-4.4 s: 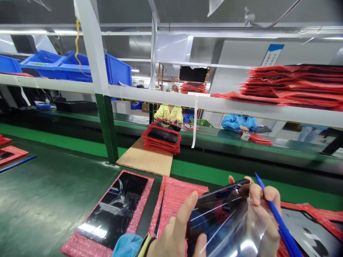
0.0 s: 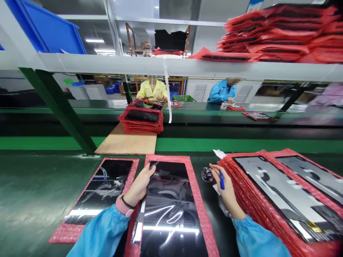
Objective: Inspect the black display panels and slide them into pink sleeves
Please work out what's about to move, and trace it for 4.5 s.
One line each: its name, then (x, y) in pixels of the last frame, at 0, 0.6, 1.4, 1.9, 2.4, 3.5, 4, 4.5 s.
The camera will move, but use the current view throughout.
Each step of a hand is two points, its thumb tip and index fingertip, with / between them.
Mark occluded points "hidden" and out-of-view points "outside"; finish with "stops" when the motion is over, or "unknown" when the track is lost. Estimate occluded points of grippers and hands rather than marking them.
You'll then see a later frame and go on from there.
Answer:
blue pen: (221, 180) (224, 190) (201, 213) (224, 210) (212, 212) (204, 203) (221, 213) (262, 237)
black display panel: (169, 208) (171, 203) (169, 202) (126, 195) (99, 196) (93, 195) stops
pink bubble-wrap sleeve: (171, 211) (171, 211) (168, 208) (124, 200) (99, 200) (93, 197) stops
black display panel: (138, 223) (138, 223) (138, 223) (138, 223) (138, 223) (162, 203) (170, 177) (166, 155)
left hand: (160, 164)/(158, 160) (150, 181)/(150, 168) (162, 178)/(156, 175) (119, 175)/(122, 159) (97, 177)/(97, 170) (155, 190)/(154, 183) (158, 165)/(154, 149) (150, 151)/(141, 130)
right hand: (212, 170)/(213, 166) (209, 177)/(210, 171) (187, 202)/(185, 192) (208, 197)/(205, 188) (196, 193)/(184, 198) (177, 197)/(185, 205) unknown

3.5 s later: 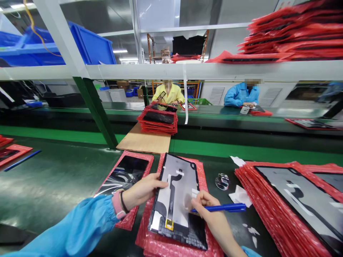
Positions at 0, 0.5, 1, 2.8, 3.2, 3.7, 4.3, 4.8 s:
blue pen: (221, 208) (241, 219) (289, 244) (258, 200) (238, 189) (223, 190) (245, 199) (245, 200)
black display panel: (177, 200) (187, 174) (185, 152) (203, 151) (184, 147) (172, 141) (171, 157) (182, 170)
left hand: (170, 186)/(169, 180) (175, 162)/(170, 148) (169, 148)/(161, 129) (160, 144)/(160, 150) (149, 138)/(152, 140) (138, 137)/(142, 137) (134, 139)/(135, 140) (147, 145)/(149, 151)

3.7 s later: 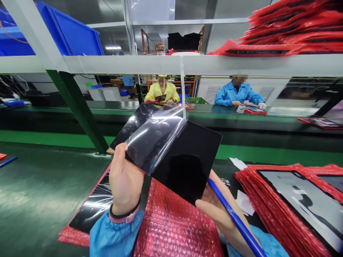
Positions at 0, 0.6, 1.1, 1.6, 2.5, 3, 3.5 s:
blue pen: (236, 218) (266, 232) (265, 232) (229, 220) (271, 246) (275, 226) (278, 211)
black display panel: (167, 151) (165, 171) (179, 190) (178, 192) (196, 203) (204, 210) (209, 197)
left hand: (124, 144)/(130, 145) (121, 146)/(123, 147) (136, 154)/(139, 162) (136, 170)/(147, 169) (162, 196)/(170, 205) (172, 207)/(192, 210) unknown
right hand: (196, 198)/(195, 164) (214, 200)/(218, 212) (209, 191)/(205, 200) (199, 205)/(226, 162) (235, 202)/(270, 224) unknown

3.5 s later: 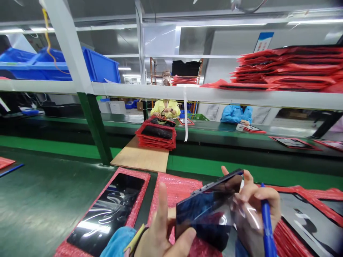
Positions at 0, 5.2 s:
blue pen: (267, 223) (235, 218)
black display panel: (209, 211) (179, 245)
right hand: (236, 194)/(255, 199) (222, 195)/(226, 191)

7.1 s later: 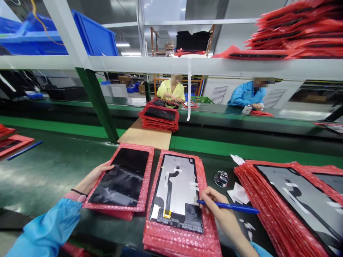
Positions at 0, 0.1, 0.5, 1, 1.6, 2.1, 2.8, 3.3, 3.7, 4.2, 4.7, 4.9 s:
blue pen: (229, 206) (222, 207) (211, 202) (215, 196) (231, 198) (267, 190) (243, 176) (246, 173) (237, 160) (236, 179) (238, 183) (240, 185)
black display panel: (177, 191) (177, 191) (177, 191) (177, 191) (177, 191) (187, 162) (180, 152) (183, 155) (195, 139) (195, 151) (206, 151) (191, 150)
left hand: (119, 168)/(121, 161) (117, 169)/(119, 162) (114, 163)/(111, 158) (158, 186)/(158, 179) (172, 178)/(170, 164) (172, 146)/(167, 136) (166, 139)/(161, 128) (169, 140)/(164, 131) (174, 153)/(183, 143) (193, 193)/(206, 193) (170, 142)/(169, 145) (154, 136)/(155, 135)
right hand: (200, 193)/(203, 204) (192, 195)/(199, 206) (187, 196)/(197, 206) (189, 189)/(198, 199) (211, 185)/(207, 185) (230, 163)/(220, 158) (208, 154)/(200, 152) (211, 155)/(206, 154) (231, 150)/(214, 137) (222, 167)/(204, 152) unknown

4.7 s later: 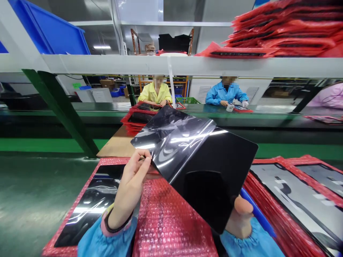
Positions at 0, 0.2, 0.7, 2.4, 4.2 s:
blue pen: (236, 203) (238, 207) (213, 222) (235, 226) (246, 226)
black display panel: (196, 163) (178, 164) (165, 155) (158, 182) (163, 195)
left hand: (152, 157)/(151, 160) (131, 151)/(132, 150) (113, 151)/(115, 147) unknown

